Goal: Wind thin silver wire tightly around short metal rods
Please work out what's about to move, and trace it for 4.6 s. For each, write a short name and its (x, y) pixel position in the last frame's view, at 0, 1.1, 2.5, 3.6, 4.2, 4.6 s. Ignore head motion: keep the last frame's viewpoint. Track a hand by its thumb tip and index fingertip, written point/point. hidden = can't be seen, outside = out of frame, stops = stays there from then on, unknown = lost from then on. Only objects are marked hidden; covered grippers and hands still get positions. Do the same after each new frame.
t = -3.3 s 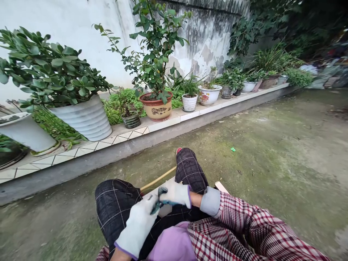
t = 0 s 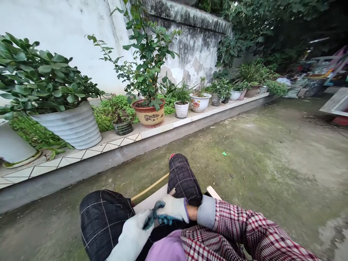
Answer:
thin silver wire piece: (154, 212) (146, 215) (145, 212) (145, 203) (144, 212) (142, 211)
right hand: (155, 212)/(156, 217) (149, 223)/(151, 217) (148, 215)/(151, 209) (148, 202)/(151, 205) (146, 213)/(146, 209) (144, 214)/(146, 208)

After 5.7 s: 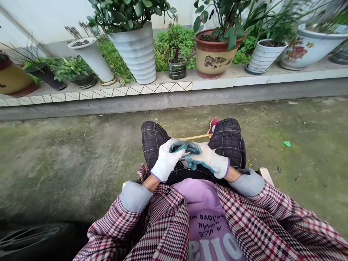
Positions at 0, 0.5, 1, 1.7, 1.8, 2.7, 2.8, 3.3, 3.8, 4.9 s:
short rod wrapped with silver wire: (197, 156) (197, 156) (197, 156) (197, 156) (197, 156) (197, 156) (197, 156) (198, 158) (277, 81) (195, 131)
thin silver wire piece: (187, 149) (188, 149) (194, 145) (198, 148) (199, 147) (192, 138) (191, 139) (176, 133) (169, 90) (193, 139)
left hand: (185, 148)/(186, 146) (185, 147)/(186, 146) (185, 149)/(187, 145) (191, 154)/(192, 149) (192, 154)/(193, 150) (172, 140)/(173, 140) (171, 139)/(172, 139) (172, 133)/(172, 132) (164, 90)/(166, 90) (196, 134)/(195, 129)
right hand: (185, 156)/(184, 152) (188, 153)/(185, 161) (203, 147)/(199, 146) (205, 145)/(202, 146) (206, 144)/(203, 146) (213, 137)/(209, 134) (211, 143)/(208, 140) (212, 159)/(209, 158) (251, 111)/(250, 104) (197, 145)/(196, 140)

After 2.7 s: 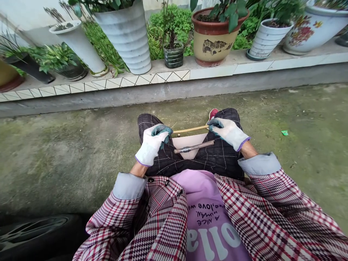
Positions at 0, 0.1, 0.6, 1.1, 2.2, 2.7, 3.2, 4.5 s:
short rod wrapped with silver wire: (194, 147) (194, 147) (196, 149) (291, 51) (192, 120) (210, 143) (202, 143) (195, 132)
thin silver wire piece: (190, 129) (188, 130) (173, 124) (164, 78) (190, 130) (196, 130) (202, 130) (187, 136)
left hand: (168, 131)/(170, 131) (168, 131)/(168, 131) (169, 124)/(169, 124) (159, 78)/(161, 78) (194, 125)/(192, 119) (202, 145)/(205, 143) (193, 135)/(201, 138) (186, 133)/(183, 135)
right hand: (211, 128)/(208, 125) (209, 134)/(206, 131) (210, 150)/(207, 149) (252, 98)/(251, 91) (194, 136)/(194, 132) (207, 127)/(203, 114) (206, 129)/(202, 129) (199, 138)/(196, 129)

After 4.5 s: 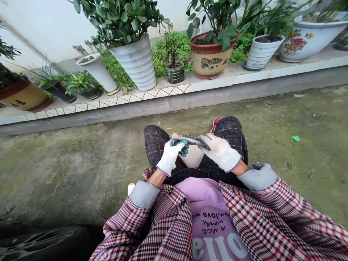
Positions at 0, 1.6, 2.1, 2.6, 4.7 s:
short rod wrapped with silver wire: (192, 141) hidden (201, 159) (203, 146) (204, 140)
thin silver wire piece: (188, 144) (194, 155) (194, 153) (195, 150) (196, 147)
left hand: (187, 142)/(185, 144) (191, 158)/(192, 160) (190, 152)/(192, 152) (191, 156)/(194, 154) (191, 153)/(194, 152)

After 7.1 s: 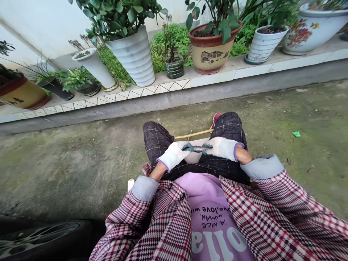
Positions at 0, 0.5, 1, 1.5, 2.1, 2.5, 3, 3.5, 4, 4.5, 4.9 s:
short rod wrapped with silver wire: (200, 149) (195, 141) (195, 138) (197, 136) (200, 133) (202, 131) (206, 129) (205, 130) (208, 128) (208, 129) (200, 157)
thin silver wire piece: hidden (192, 144) (192, 143) (194, 140) (197, 139) (195, 137) (197, 137) (194, 140) (195, 135) (197, 138) (194, 150)
left hand: (190, 150)/(191, 150) (191, 146)/(192, 144) (193, 144)/(189, 145) (187, 139)/(188, 136) (192, 143)/(195, 143) (192, 144)/(194, 143) (192, 145)/(193, 140) (193, 146)/(191, 147) (188, 144)/(189, 144) (192, 149)/(194, 147) (191, 149)/(194, 147)
right hand: (205, 152)/(205, 152) (201, 144)/(200, 149) (196, 145)/(194, 139) (198, 142)/(198, 140) (200, 139)/(201, 137) (202, 137)/(203, 136) (206, 131)/(208, 133) (204, 134)/(207, 134) (207, 129)/(207, 131) (207, 129)/(207, 131) (208, 159)/(207, 158)

